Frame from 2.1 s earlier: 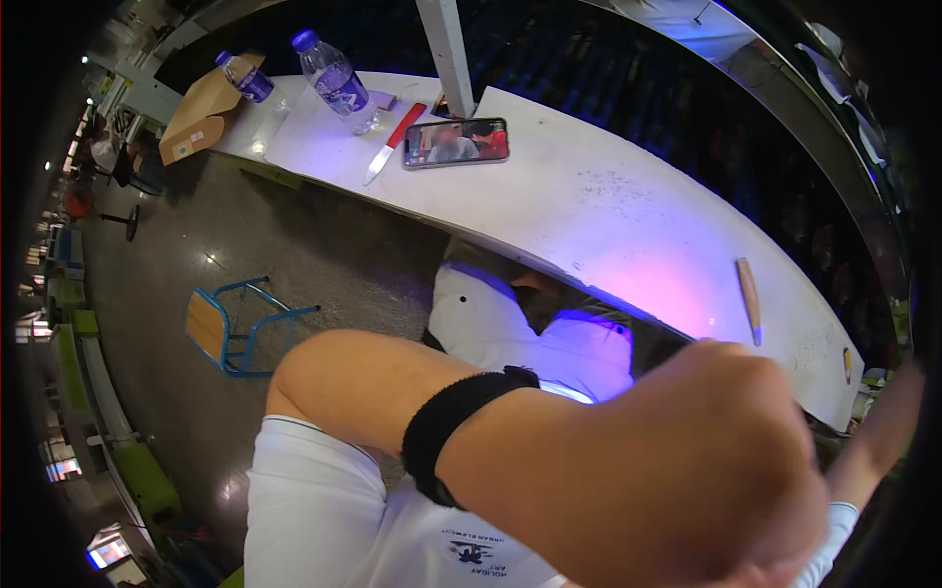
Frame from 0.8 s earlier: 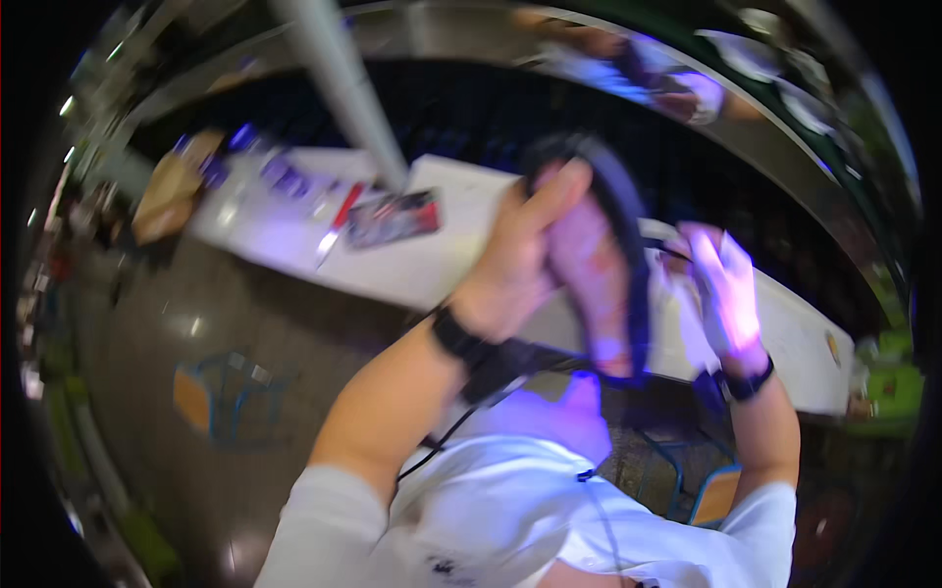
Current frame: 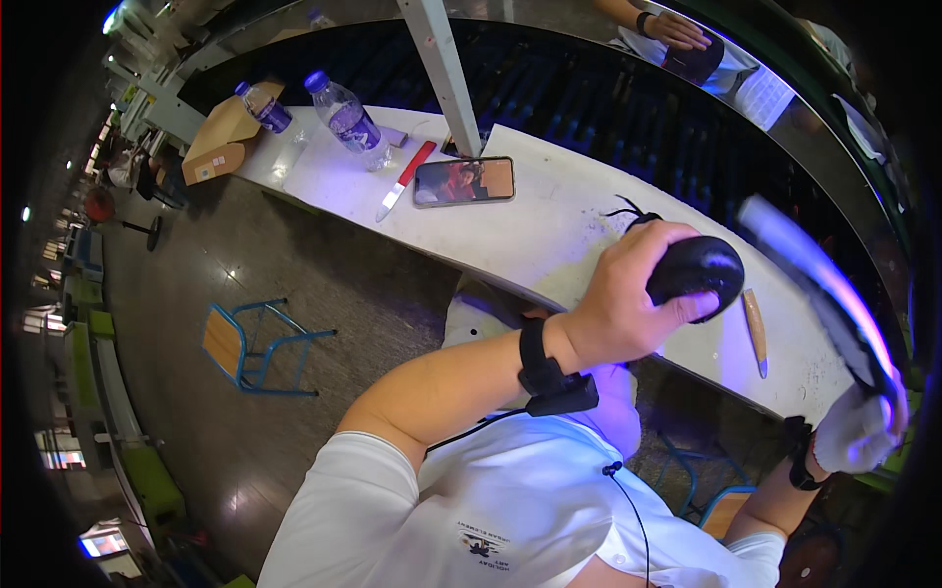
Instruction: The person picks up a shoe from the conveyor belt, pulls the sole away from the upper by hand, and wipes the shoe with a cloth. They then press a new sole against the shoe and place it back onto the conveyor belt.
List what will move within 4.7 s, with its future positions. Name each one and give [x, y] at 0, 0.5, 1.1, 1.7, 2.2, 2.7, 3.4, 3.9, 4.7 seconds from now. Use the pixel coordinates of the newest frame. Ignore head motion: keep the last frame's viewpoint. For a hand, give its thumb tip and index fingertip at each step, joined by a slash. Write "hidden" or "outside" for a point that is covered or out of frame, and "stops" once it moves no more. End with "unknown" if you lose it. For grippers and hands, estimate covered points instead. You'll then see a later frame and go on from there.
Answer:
black shoe upper with pink trim: [680, 268] [699, 304] [675, 343] [665, 340] [620, 320] [565, 317] [631, 317] [696, 348] [664, 324]
white and black shoe sole: [827, 294] [730, 390] [686, 421] [692, 414] [635, 385] [577, 365] [632, 381] [693, 393] [679, 356]
left hand: [704, 304]/[692, 238] [693, 342]/[693, 315] [656, 455]/[617, 413] [654, 431]/[672, 359] [608, 450]/[620, 343] [519, 389]/[540, 331] [569, 391]/[639, 293] [668, 408]/[672, 371] [665, 349]/[678, 323]
right hand: [886, 420]/[894, 367] [741, 396]/[765, 383] [652, 430]/[700, 415] [617, 435]/[670, 411] [594, 381]/[639, 361] [577, 368]/[609, 343] [621, 361]/[659, 341] [690, 453]/[745, 363] [740, 388]/[729, 357]

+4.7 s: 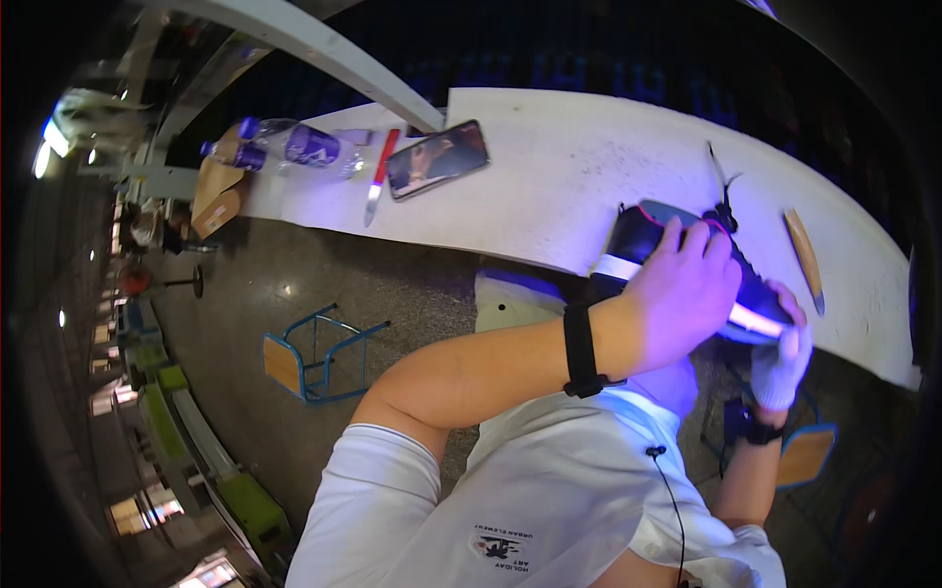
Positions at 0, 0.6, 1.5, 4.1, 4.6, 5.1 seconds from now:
black shoe upper with pink trim: [695, 265] [734, 247] [650, 189] hidden hidden hidden
white and black shoe sole: [714, 306] [804, 254] [719, 184] hidden hidden hidden
black shoe upper with pink trim: hidden hidden hidden [716, 74] [692, 107] [597, 159]
white and black shoe sole: hidden hidden hidden hidden [799, 58] [821, 234]
left hand: [699, 296]/[709, 264] [711, 310]/[770, 187] [675, 243]/[630, 157] [710, 101]/[672, 63] [706, 90]/[716, 99] [682, 182]/[649, 138]
right hand: [793, 334]/[778, 292] [822, 251]/[777, 174] [715, 95]/[648, 90] unknown

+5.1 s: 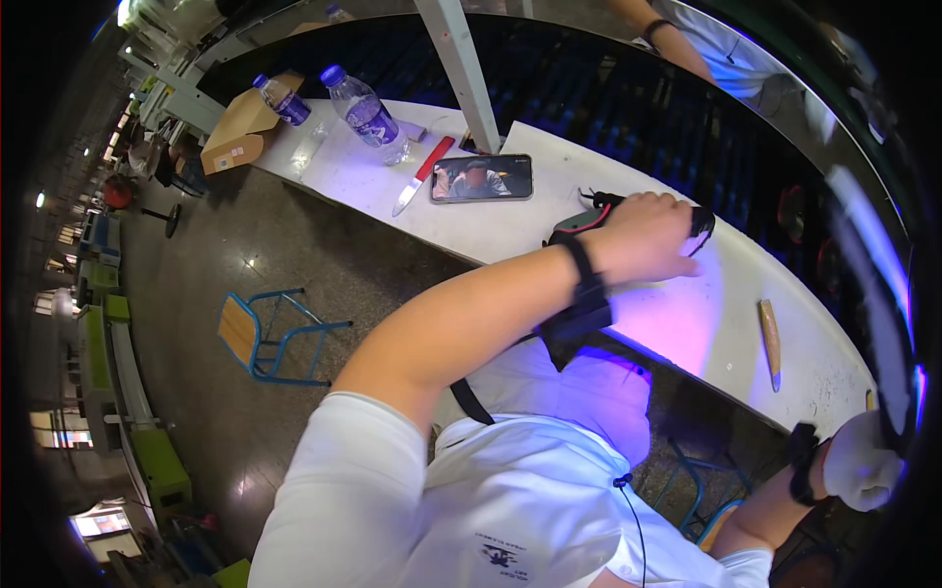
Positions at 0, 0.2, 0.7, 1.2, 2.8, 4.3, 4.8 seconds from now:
black shoe upper with pink trim: [626, 228] [633, 233] [713, 303] [687, 343] [566, 311] [708, 363] [716, 352]
white and black shoe sole: [790, 327] [775, 369] [719, 374] [671, 418] [551, 359] [689, 417] [709, 385]
left hand: [689, 264]/[672, 224] [710, 256]/[689, 227] [714, 351]/[711, 321] [656, 450]/[634, 387] [509, 374]/[535, 292] [685, 429]/[686, 396] [692, 380]/[704, 344]

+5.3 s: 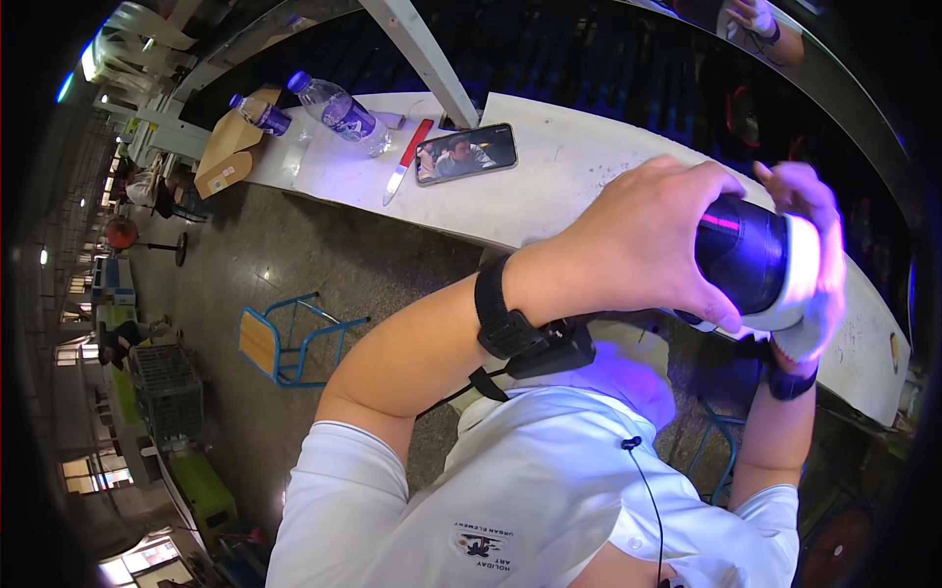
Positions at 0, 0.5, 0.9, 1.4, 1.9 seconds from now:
black shoe upper with pink trim: [729, 257] [651, 200] [767, 257] [716, 329] [870, 244]
white and black shoe sole: [795, 275] [712, 194] [801, 257] [711, 406] [849, 349]
left hand: [727, 316]/[751, 204] [656, 239]/[647, 166] [742, 313]/[731, 220] [676, 411]/[738, 312] [663, 414]/[713, 303]
right hand: [824, 296]/[781, 167] [727, 104]/[675, 104] [823, 239]/[787, 188] [686, 409]/[754, 321] [797, 240]/[822, 187]

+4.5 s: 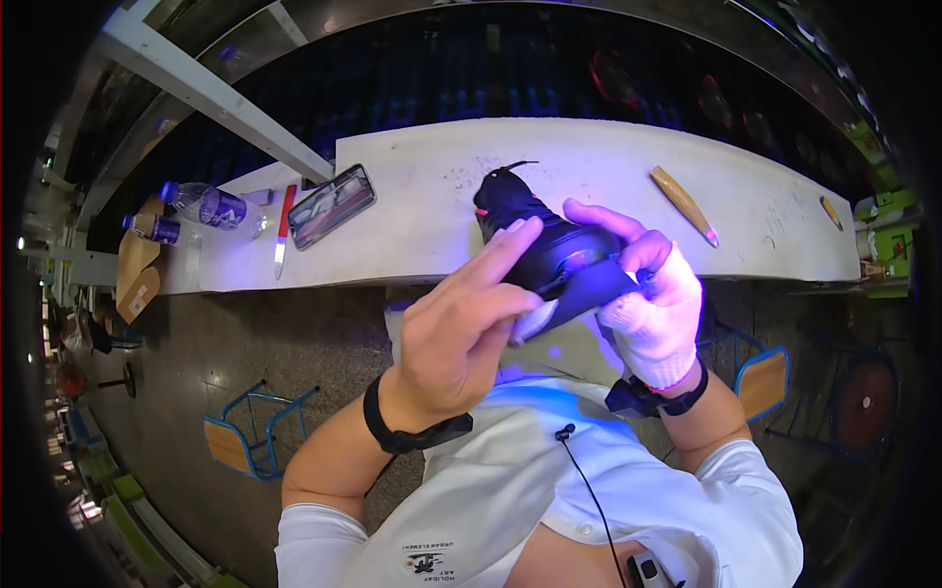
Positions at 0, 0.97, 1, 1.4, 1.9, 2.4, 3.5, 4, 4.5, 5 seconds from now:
black shoe upper with pink trim: [542, 235] [567, 243] [565, 241] [491, 254] [431, 298] [491, 263] [635, 242] [611, 231] [584, 197] [512, 177]
white and black shoe sole: [571, 301] [566, 340] [562, 337] [479, 344] [446, 349] [543, 326] [628, 292] [605, 276] [655, 186] [571, 155]
left hand: [547, 335]/[521, 302] [538, 370]/[521, 301] [533, 362]/[514, 299] [489, 387]/[451, 301] [429, 379]/[386, 305] [470, 353]/[456, 249] [612, 299]/[607, 268] [571, 273]/[580, 222] [607, 250]/[576, 123] [533, 208]/[499, 149]
right hand: [599, 312]/[625, 276] [533, 372]/[546, 294] [530, 371]/[539, 286] [503, 339]/[524, 302] [479, 331]/[488, 291] [526, 305]/[565, 267] [706, 287]/[702, 263] [643, 294]/[660, 249] [654, 177]/[601, 100] [564, 75]/[509, 89]

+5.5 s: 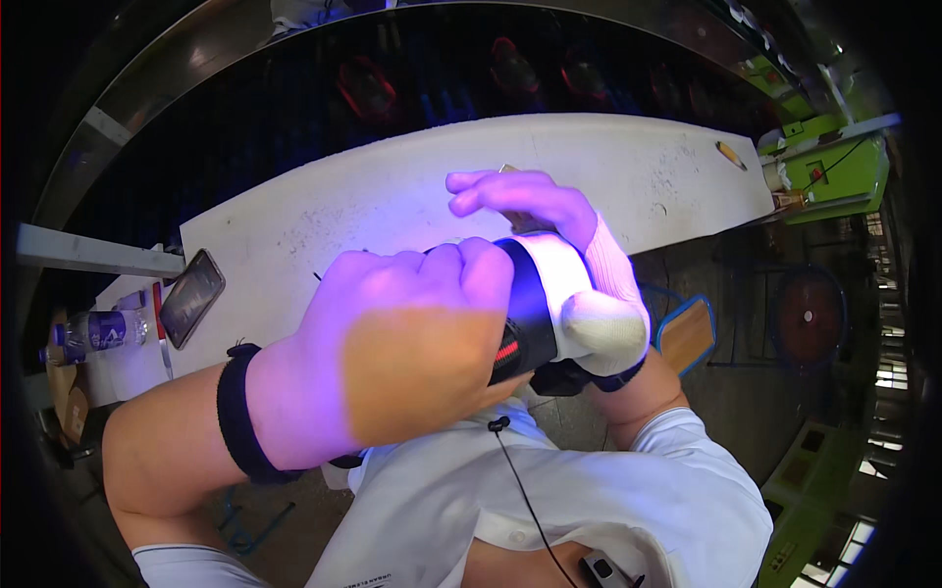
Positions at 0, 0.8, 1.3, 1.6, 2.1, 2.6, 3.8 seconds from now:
black shoe upper with pink trim: [515, 309] [368, 264] [364, 283] [365, 287] [364, 306] [388, 303] [373, 300]
white and black shoe sole: [559, 287] [387, 301] [402, 300] [400, 306] [397, 339] [412, 343] [403, 331]
wooden-handled scraper tool: [561, 184] [572, 162] [418, 206] [383, 230] [424, 233] [546, 206] [534, 205]
left hand: [502, 369]/[467, 276] [344, 328]/[311, 267] [443, 309]/[395, 236] [445, 304]/[389, 245] [465, 324]/[417, 271] [476, 336]/[435, 273] [463, 316]/[416, 265]
right hand: [583, 281]/[507, 173] [562, 172]/[572, 167] [447, 105]/[423, 128] [367, 132]/[367, 174] [433, 131]/[438, 186] [595, 124]/[555, 159] [479, 310]/[462, 233]

